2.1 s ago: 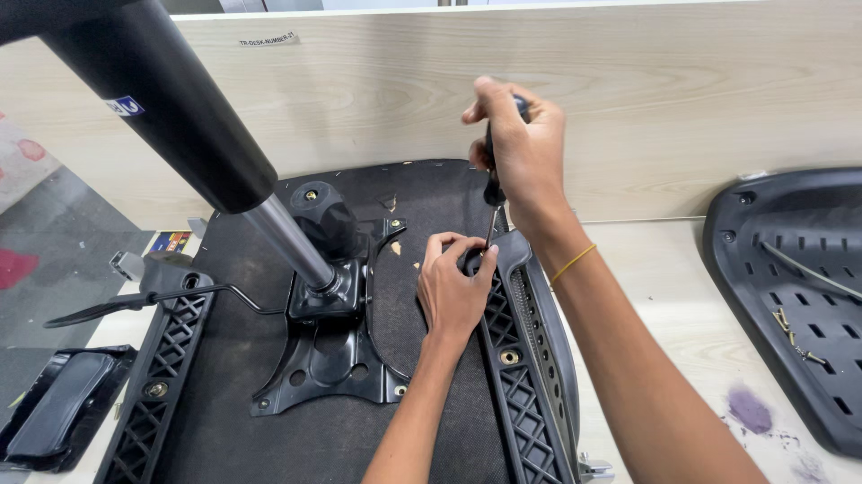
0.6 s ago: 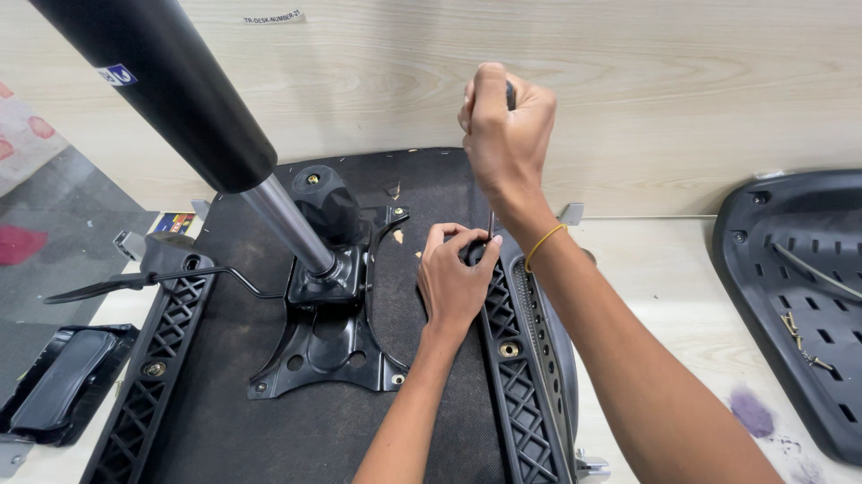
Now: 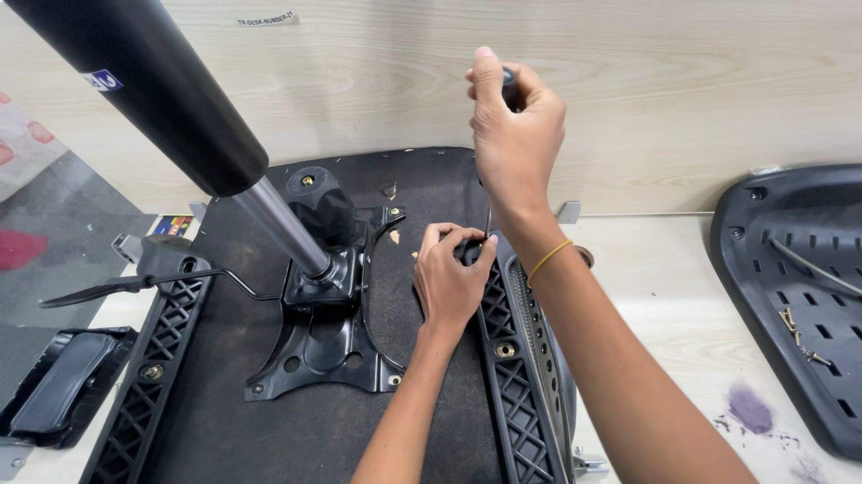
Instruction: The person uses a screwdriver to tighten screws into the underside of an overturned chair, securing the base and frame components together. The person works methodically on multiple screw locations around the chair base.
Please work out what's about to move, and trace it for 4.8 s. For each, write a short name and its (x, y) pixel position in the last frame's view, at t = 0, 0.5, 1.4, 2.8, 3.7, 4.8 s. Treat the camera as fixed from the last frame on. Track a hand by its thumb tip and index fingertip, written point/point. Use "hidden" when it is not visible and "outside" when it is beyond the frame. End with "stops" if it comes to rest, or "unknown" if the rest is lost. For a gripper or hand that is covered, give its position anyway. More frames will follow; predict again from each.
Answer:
small black-handled screwdriver: (498, 156) (472, 175) (494, 164) (487, 154) (484, 149) (463, 174)
right hand: (483, 50)/(467, 85) (439, 85)/(461, 142) (502, 64)/(505, 109) (492, 35)/(472, 66) (452, 51)/(476, 88) (424, 84)/(427, 137)

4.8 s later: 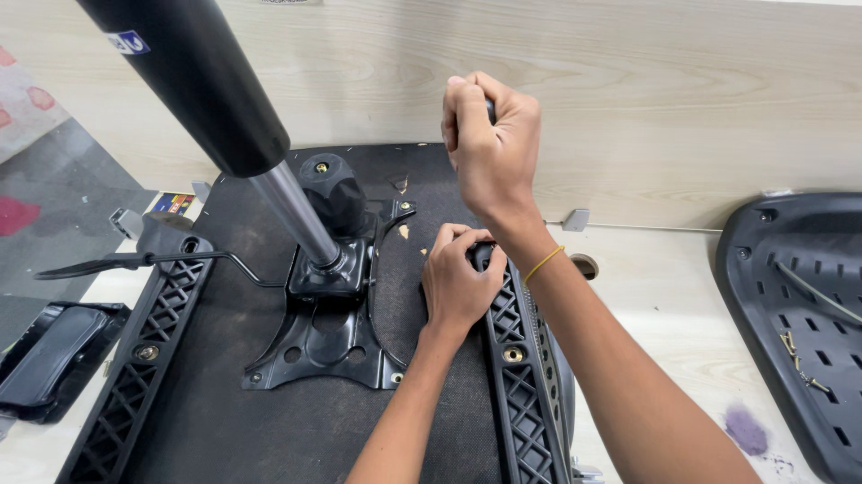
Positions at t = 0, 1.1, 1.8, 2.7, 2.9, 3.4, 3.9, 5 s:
small black-handled screwdriver: (490, 175) (526, 162) (504, 166) (486, 164) (477, 180) (501, 164) (518, 161) (494, 170)
right hand: (461, 81)/(458, 135) (542, 50)/(524, 96) (520, 58)/(496, 91) (474, 68)/(455, 98) (454, 95)/(444, 153) (512, 56)/(491, 75) (535, 47)/(538, 99) (473, 76)/(480, 116)

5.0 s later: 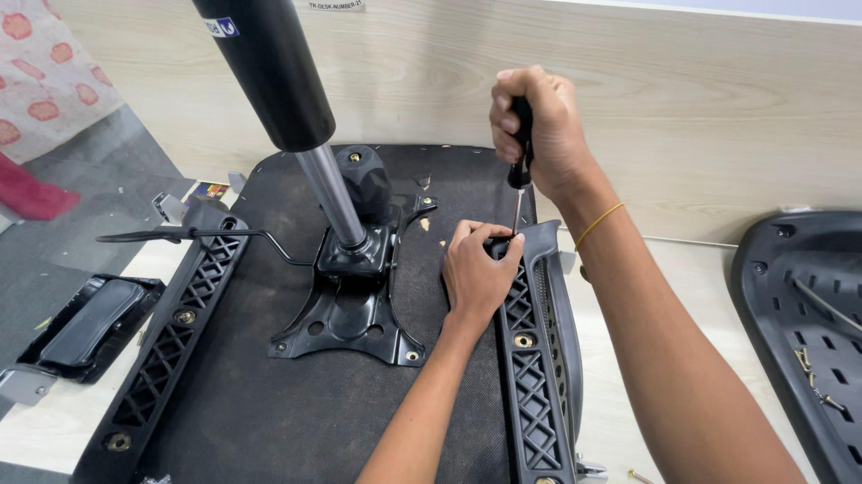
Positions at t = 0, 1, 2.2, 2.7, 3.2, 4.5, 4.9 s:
small black-handled screwdriver: (521, 161) (570, 161) (523, 153) (543, 154) (535, 141) (495, 145) (468, 159)
right hand: (507, 73)/(512, 111) (608, 54)/(597, 103) (529, 65)/(512, 109) (575, 67)/(567, 106) (571, 49)/(548, 72) (466, 73)/(456, 103) (421, 124)/(424, 148)

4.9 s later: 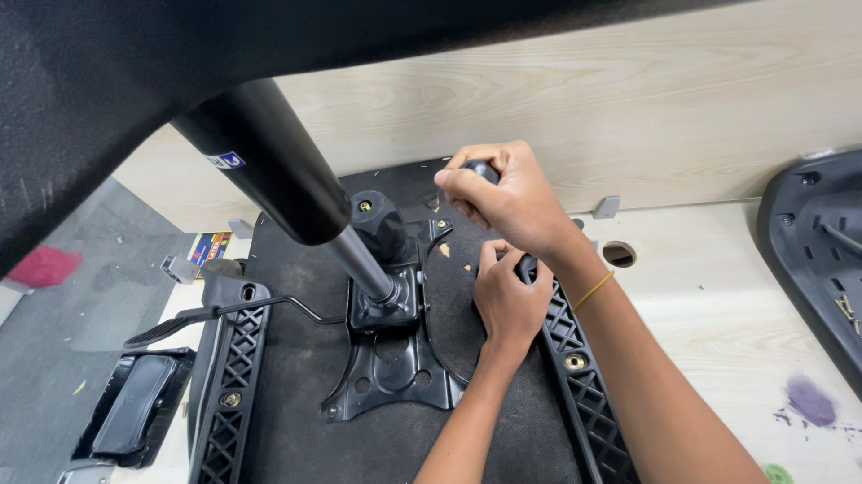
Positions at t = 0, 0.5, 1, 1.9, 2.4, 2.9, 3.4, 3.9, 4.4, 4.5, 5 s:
small black-handled screwdriver: (501, 206) (555, 180) (567, 178) (573, 177) (557, 181) (556, 173) (550, 172) (558, 175) (564, 163) (562, 167) (553, 176)
left hand: (545, 256)/(534, 252) (554, 262)/(535, 255) (580, 236)/(560, 225) (590, 190)/(571, 229) (582, 184)/(566, 226) (560, 177)/(565, 226) (567, 197)/(554, 219) (573, 183)/(565, 226) (567, 176)/(568, 213) (566, 186)/(566, 223) (549, 255)/(536, 236)
right hand: (445, 178)/(452, 202) (547, 90)/(525, 104) (565, 74)/(545, 136) (588, 95)/(569, 106) (545, 104)/(554, 120) (519, 92)/(560, 121) (548, 63)/(539, 111) (573, 72)/(560, 110) (564, 61)/(573, 98) (559, 66)/(563, 103) (546, 63)/(533, 114)

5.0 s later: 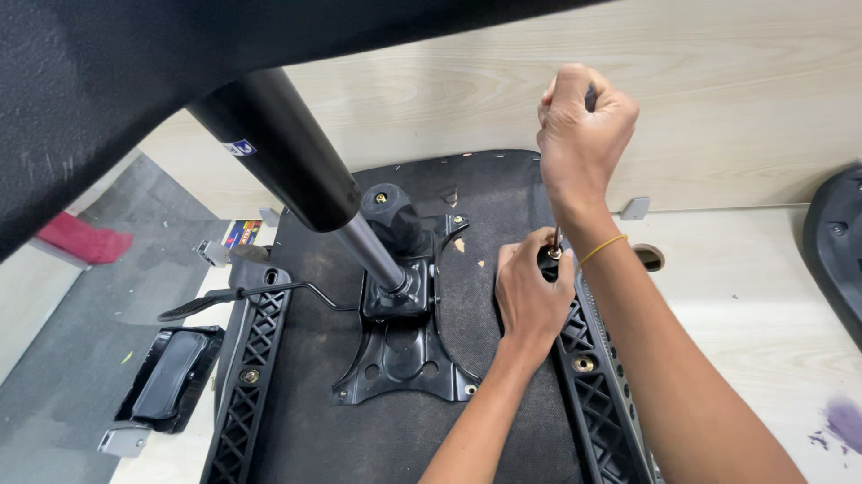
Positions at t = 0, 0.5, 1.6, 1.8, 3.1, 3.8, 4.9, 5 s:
small black-handled screwdriver: (567, 172) (567, 177) (593, 201) (637, 240) (649, 307) stops
brass screw: (555, 253) hidden hidden outside stops
left hand: (567, 255)/(554, 236) (565, 253)/(546, 246) (559, 249)/(537, 254) (552, 278)/(529, 264) (666, 374)/(672, 373) (586, 352)/(581, 354) (496, 221)/(509, 227) (503, 217)/(515, 229)
right hand: (568, 58)/(553, 110) (554, 83)/(560, 120) (631, 100)/(617, 139) (740, 134)/(716, 169) (659, 308)/(678, 299) (852, 305)/(846, 299) (507, 229)/(540, 215) (512, 225)/(551, 220)

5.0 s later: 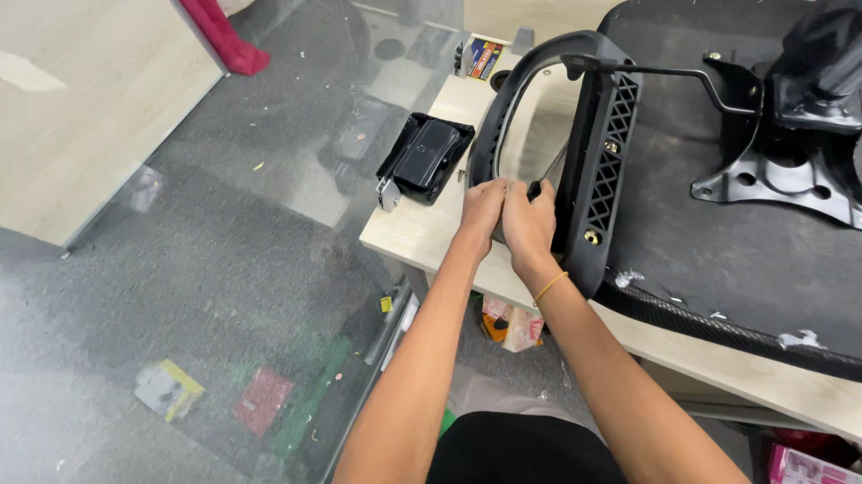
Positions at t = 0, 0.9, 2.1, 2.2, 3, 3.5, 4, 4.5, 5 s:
large black-handled screwdriver: (536, 187) (545, 212) (478, 188) (488, 191) (732, 139) (693, 90) (638, 111) (622, 125) (614, 141)
left hand: (502, 178)/(513, 190) (573, 206)/(552, 216) (433, 179)/(446, 179) (434, 185)/(449, 186) (567, 192)/(569, 195) (545, 169)/(545, 161) (550, 182)/(529, 161) (550, 202)/(525, 181) (550, 217)/(528, 192)
right hand: (513, 179)/(546, 178) (526, 219)/(532, 234) (504, 206)/(497, 181) (523, 191)/(518, 172) outside outside/(802, 11) outside/(711, 56) (683, 18)/(675, 69) (667, 37)/(671, 91)

